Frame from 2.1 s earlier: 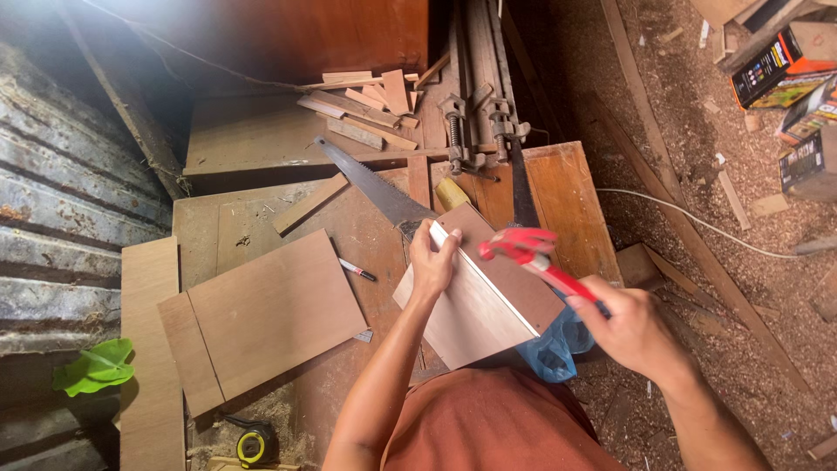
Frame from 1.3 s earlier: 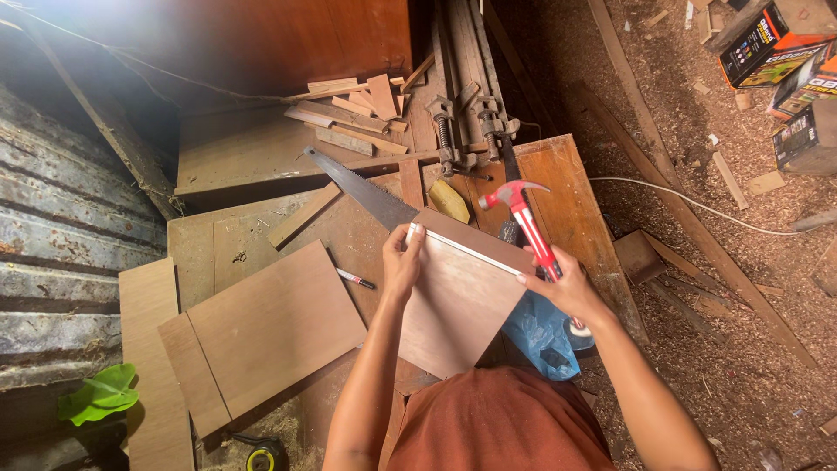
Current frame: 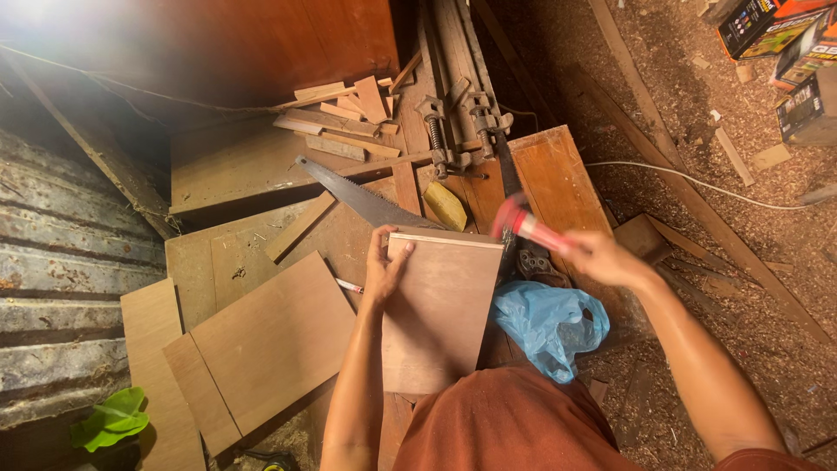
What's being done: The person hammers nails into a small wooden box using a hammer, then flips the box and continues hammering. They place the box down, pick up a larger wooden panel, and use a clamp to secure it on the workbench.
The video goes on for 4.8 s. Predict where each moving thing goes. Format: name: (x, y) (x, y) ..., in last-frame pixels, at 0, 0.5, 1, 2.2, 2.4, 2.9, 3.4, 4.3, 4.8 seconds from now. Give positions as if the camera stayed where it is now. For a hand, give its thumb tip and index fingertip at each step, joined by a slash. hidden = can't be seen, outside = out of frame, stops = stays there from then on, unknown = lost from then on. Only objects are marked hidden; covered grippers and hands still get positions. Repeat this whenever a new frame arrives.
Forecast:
red claw hammer: (539, 233) (529, 242) (541, 211) (469, 255) (475, 247) (474, 248) (523, 253) (561, 260) (571, 238)
small plywood box: (441, 307) (439, 308) (445, 307) (479, 298) (479, 296) (471, 297) (468, 285) (423, 271) (432, 297)
left hand: (411, 246)/(396, 231) (412, 249)/(397, 234) (424, 258)/(402, 228) (433, 281)/(424, 266) (436, 282)/(426, 269) (435, 285)/(423, 264) (421, 275)/(412, 271) (386, 283)/(375, 279) (393, 254)/(385, 251)
right hand: (569, 243)/(565, 243) (559, 261)/(552, 260) (565, 236)/(560, 234) (505, 275)/(499, 254) (515, 269)/(508, 248) (502, 273)/(494, 253) (566, 277)/(561, 251) (592, 286)/(589, 261) (585, 268)/(585, 258)

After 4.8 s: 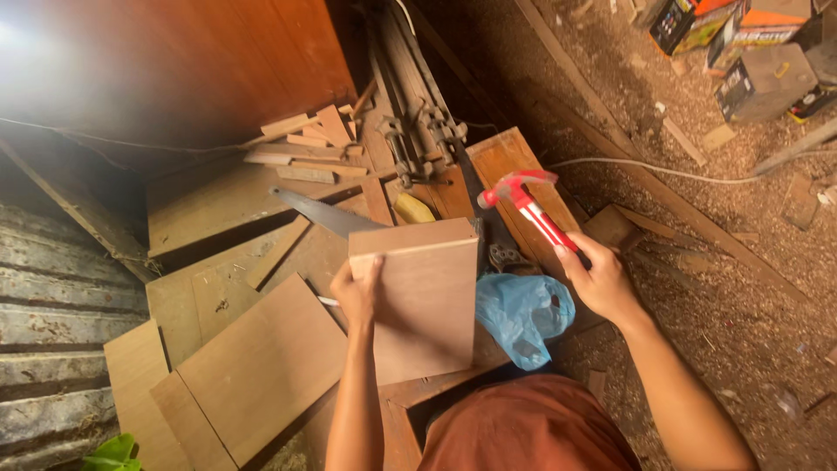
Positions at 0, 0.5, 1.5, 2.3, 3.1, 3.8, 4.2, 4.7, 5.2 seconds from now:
red claw hammer: (541, 222) (540, 231) (548, 209) (544, 207) (541, 243) stops
small plywood box: (418, 296) (439, 307) (436, 264) (436, 264) (436, 264) (438, 274) (449, 281) (444, 240) (438, 273)
blue plastic bag: (523, 314) (523, 314) (531, 265) (513, 282) (511, 291) (525, 310) stops
left hand: (377, 258)/(370, 256) (443, 232)/(414, 244) (486, 288)/(478, 261) (474, 278)/(466, 272) (468, 277)/(462, 278) (430, 236)/(404, 217) (436, 226)/(408, 211) (411, 259)/(394, 253) (394, 320)/(386, 296)
right hand: (558, 249)/(559, 241) (532, 262)/(530, 256) (529, 252)/(535, 238) (534, 249)/(539, 233) (489, 309)/(481, 284) (506, 296)/(507, 293) (502, 239)/(501, 240) (499, 227)/(503, 227) (494, 262)/(495, 257)

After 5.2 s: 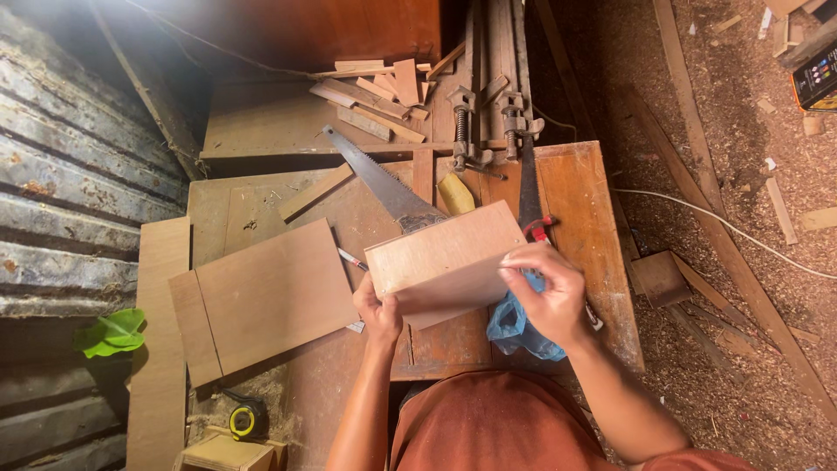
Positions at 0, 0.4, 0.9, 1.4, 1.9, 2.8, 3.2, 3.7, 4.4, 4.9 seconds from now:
small plywood box: (447, 262) (451, 278) (452, 279) (450, 285) (456, 289) (468, 291) stops
blue plastic bag: (523, 327) (523, 327) (523, 327) (523, 327) (523, 327) (524, 299) (527, 301) (547, 321) stops
small metal nail: hidden hidden hidden hidden hidden hidden hidden hidden (495, 312) (458, 305)
left hand: (390, 294)/(391, 267) (400, 303)/(375, 270) (460, 284)/(457, 276) (452, 279)/(453, 272) (462, 294)/(457, 278) (501, 305)/(483, 273) (499, 303)/(482, 270) (496, 302)/(480, 271) (496, 324)/(499, 309) (460, 311)/(467, 303)
right hand: (504, 271)/(506, 267) (476, 276)/(478, 276) (469, 282)/(468, 279) (467, 275)/(465, 268) (518, 271)/(517, 270) (504, 301)/(502, 300) (503, 307)/(504, 307) (514, 325)/(517, 326) (500, 318)/(499, 320) (487, 313)/(487, 299)

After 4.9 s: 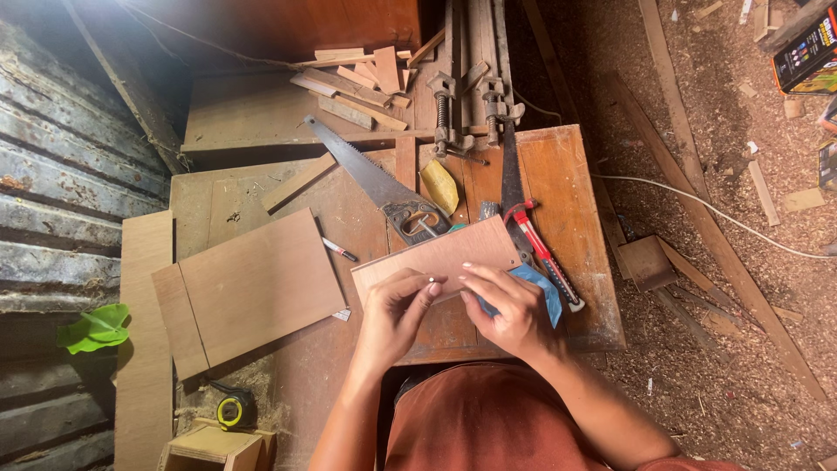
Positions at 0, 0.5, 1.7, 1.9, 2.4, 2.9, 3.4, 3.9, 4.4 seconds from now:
red claw hammer: (540, 249) (540, 249) (521, 235) (519, 234) (521, 235) (537, 213) (511, 240) (517, 239) (518, 239)
left hand: (437, 287)/(444, 279) (448, 285)/(449, 276) (486, 273)/(484, 273) (485, 275)/(484, 270) (483, 280)/(482, 271) (440, 277)/(439, 270) (440, 291)/(438, 281) stops
right hand: (466, 289)/(464, 275) (473, 292)/(468, 275) (510, 259)/(533, 232) (513, 260)/(535, 240) (522, 246)/(532, 243) (535, 239)/(528, 243) (522, 266)/(516, 255) stops

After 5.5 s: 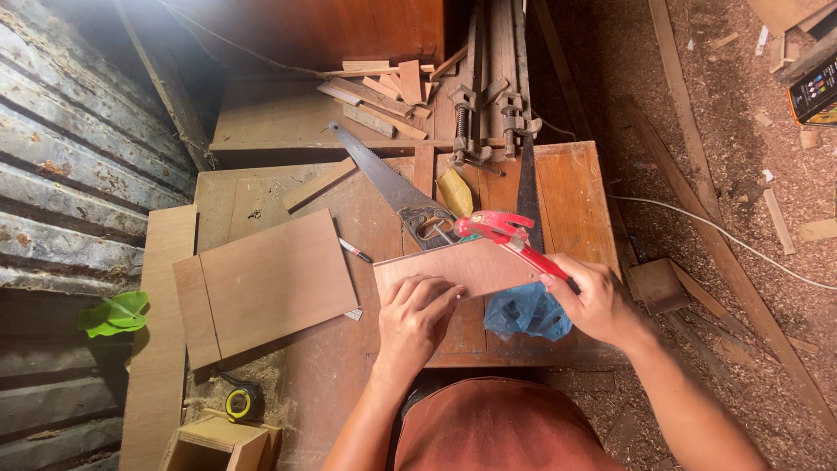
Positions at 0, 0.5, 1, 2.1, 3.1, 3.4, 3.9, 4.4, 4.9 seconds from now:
red claw hammer: (526, 250) (521, 263) (527, 290) (516, 287) (609, 247) (495, 240) (506, 236) (499, 234) (558, 240)
left hand: (453, 303)/(460, 288) (455, 292)/(455, 284) (451, 292)/(448, 285) (448, 302)/(446, 292) (393, 298)/(384, 294) (400, 311)/(390, 312) (386, 338)/(376, 327) (413, 307)/(385, 257) (435, 314)/(425, 301)
right hand: (544, 277)/(538, 263) (548, 283)/(541, 269) (561, 303)/(556, 285) (544, 303)/(538, 285) (602, 274)/(589, 257) (517, 268)/(520, 261) (523, 264)/(528, 258) (517, 259)/(520, 253) (580, 264)/(571, 256)

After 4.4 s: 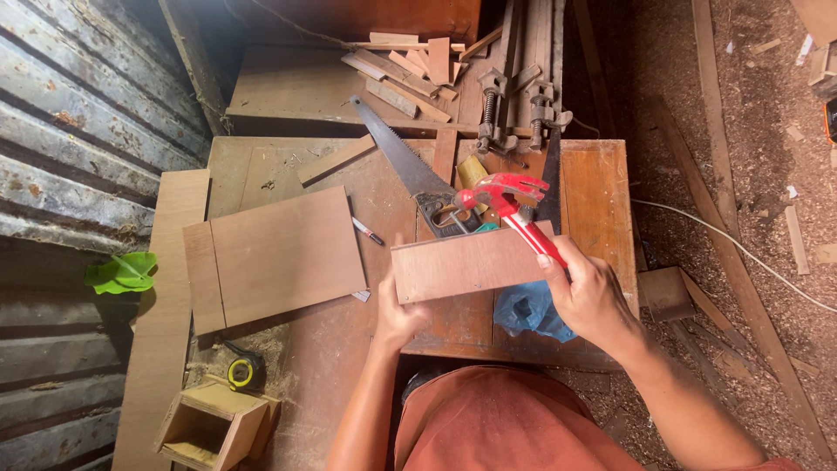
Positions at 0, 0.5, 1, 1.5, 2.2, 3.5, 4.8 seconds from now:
red claw hammer: (526, 228) (589, 239) (567, 279) (564, 278) (537, 264) (546, 258) (549, 255)
left hand: (428, 294)/(404, 241) (450, 303)/(440, 289) (448, 300)/(435, 283) (449, 303)/(438, 287) (446, 294)/(436, 281) (465, 315)/(453, 306) (394, 329)/(391, 296)
right hand: (543, 255)/(546, 249) (610, 265)/(601, 256) (600, 302)/(598, 282) (590, 304)/(587, 288) (566, 289)/(562, 275) (571, 280)/(567, 263) (569, 282)/(561, 256)

